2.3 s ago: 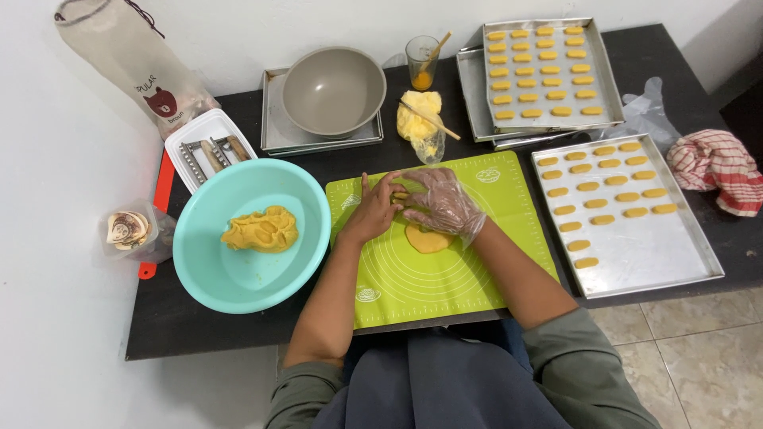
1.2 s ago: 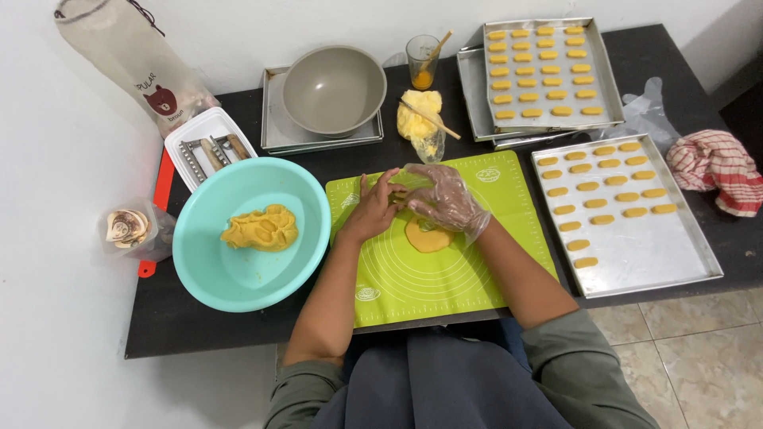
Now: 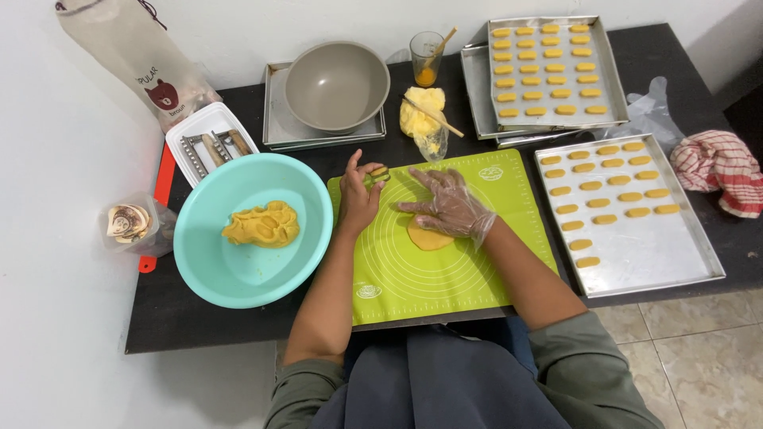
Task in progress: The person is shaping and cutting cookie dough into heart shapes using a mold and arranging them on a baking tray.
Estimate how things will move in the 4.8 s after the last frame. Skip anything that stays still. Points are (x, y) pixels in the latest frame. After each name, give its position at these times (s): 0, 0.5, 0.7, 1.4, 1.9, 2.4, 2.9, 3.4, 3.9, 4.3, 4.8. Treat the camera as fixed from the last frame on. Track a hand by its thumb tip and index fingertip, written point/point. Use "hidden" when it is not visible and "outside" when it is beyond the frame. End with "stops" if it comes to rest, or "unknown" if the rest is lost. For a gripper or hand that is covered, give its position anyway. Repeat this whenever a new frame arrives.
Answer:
oblong cookie dough piece: hidden hidden hidden hidden hidden (407, 207) (424, 207) (443, 207) (607, 221) (620, 236) (609, 238)
right hand: (413, 220)/(397, 206) (415, 218)/(399, 204) (415, 218)/(399, 203) (414, 215)/(401, 208) (408, 225)/(393, 214) (416, 204)/(414, 192) (409, 216)/(412, 205) (430, 212)/(427, 202) (613, 224)/(612, 215) (614, 237)/(616, 225) (606, 235)/(612, 222)

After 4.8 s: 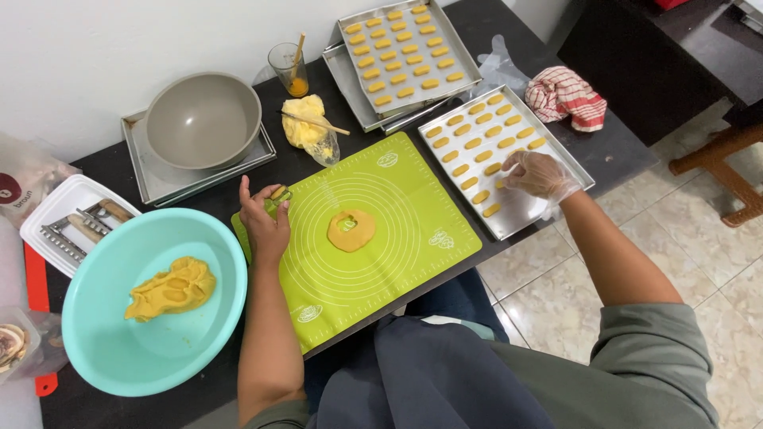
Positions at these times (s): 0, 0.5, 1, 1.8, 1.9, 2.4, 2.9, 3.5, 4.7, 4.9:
small metal cookie cutter: (280, 194) (280, 196) (279, 195) (278, 195) (279, 195) (281, 195) (306, 208) stops
oblong cookie dough piece: (278, 192) (277, 192) (277, 193) (276, 193) (276, 191) (278, 192) (305, 204) hidden hidden (301, 206)
left hand: (284, 203)/(246, 178) (284, 203)/(245, 178) (284, 203)/(245, 178) (283, 203)/(244, 179) (282, 203)/(244, 178) (284, 203)/(245, 178) (307, 217)/(285, 180) stops
right hand: (499, 181)/(500, 169) (503, 183)/(506, 168) (507, 174)/(510, 168) (504, 183)/(497, 173) (505, 183)/(497, 173) (511, 176)/(502, 162) (377, 204)/(359, 192) (309, 213)/(298, 199) (293, 210)/(285, 183) (318, 206)/(306, 200)

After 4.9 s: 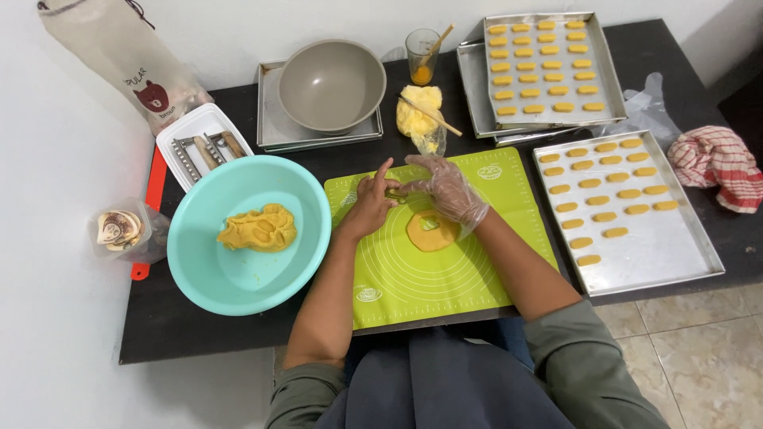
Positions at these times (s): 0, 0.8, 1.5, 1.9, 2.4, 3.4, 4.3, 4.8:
small metal cookie cutter: (395, 193) (396, 191) (396, 191) (396, 192) (399, 195) (370, 170) stops
left hand: (396, 202)/(390, 161) (398, 202)/(396, 166) (399, 203)/(395, 163) (399, 202)/(396, 163) (403, 202)/(399, 164) (372, 176)/(346, 148) stops
right hand: (410, 197)/(400, 188) (395, 193)/(396, 166) (390, 192)/(391, 170) (390, 188)/(394, 166) (404, 186)/(401, 164) (412, 204)/(395, 186) (409, 213)/(393, 196) (407, 217)/(392, 197)

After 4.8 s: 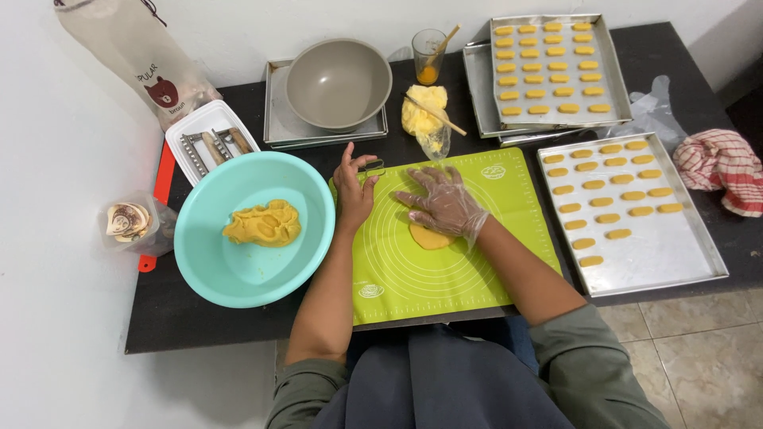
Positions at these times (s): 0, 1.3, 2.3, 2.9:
right hand: (410, 215)/(396, 195) (416, 211)/(404, 186) (411, 200)/(408, 181) (412, 197)/(409, 186)

